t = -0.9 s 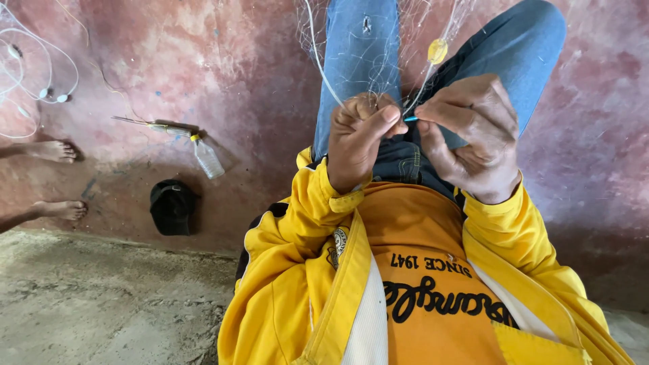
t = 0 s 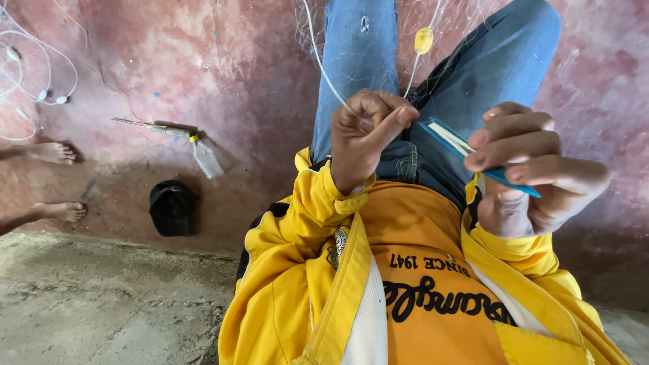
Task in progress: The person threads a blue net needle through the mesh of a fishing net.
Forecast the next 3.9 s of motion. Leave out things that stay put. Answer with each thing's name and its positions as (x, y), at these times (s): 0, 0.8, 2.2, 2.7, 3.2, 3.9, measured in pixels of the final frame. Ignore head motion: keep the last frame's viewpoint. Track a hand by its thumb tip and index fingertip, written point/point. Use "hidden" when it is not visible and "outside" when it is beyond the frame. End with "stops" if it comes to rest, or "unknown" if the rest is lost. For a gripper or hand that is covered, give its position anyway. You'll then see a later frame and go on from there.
blue net needle: (477, 157) (457, 125) (463, 103) (454, 115) (444, 145) (418, 170)
fishing net with white cord and yellow float: (373, 63) (369, 68) (381, 65) (379, 57) (371, 64) (350, 65)
left hand: (405, 113)/(383, 131) (389, 111)/(365, 121) (371, 94)/(378, 100) (357, 96)/(363, 103) (347, 109)/(355, 113) (367, 108)/(358, 111)
right hand: (499, 185)/(518, 177) (428, 118)/(428, 108) (433, 99)/(428, 101) (420, 109)/(416, 106) (413, 141)/(405, 136) (397, 175)/(386, 154)

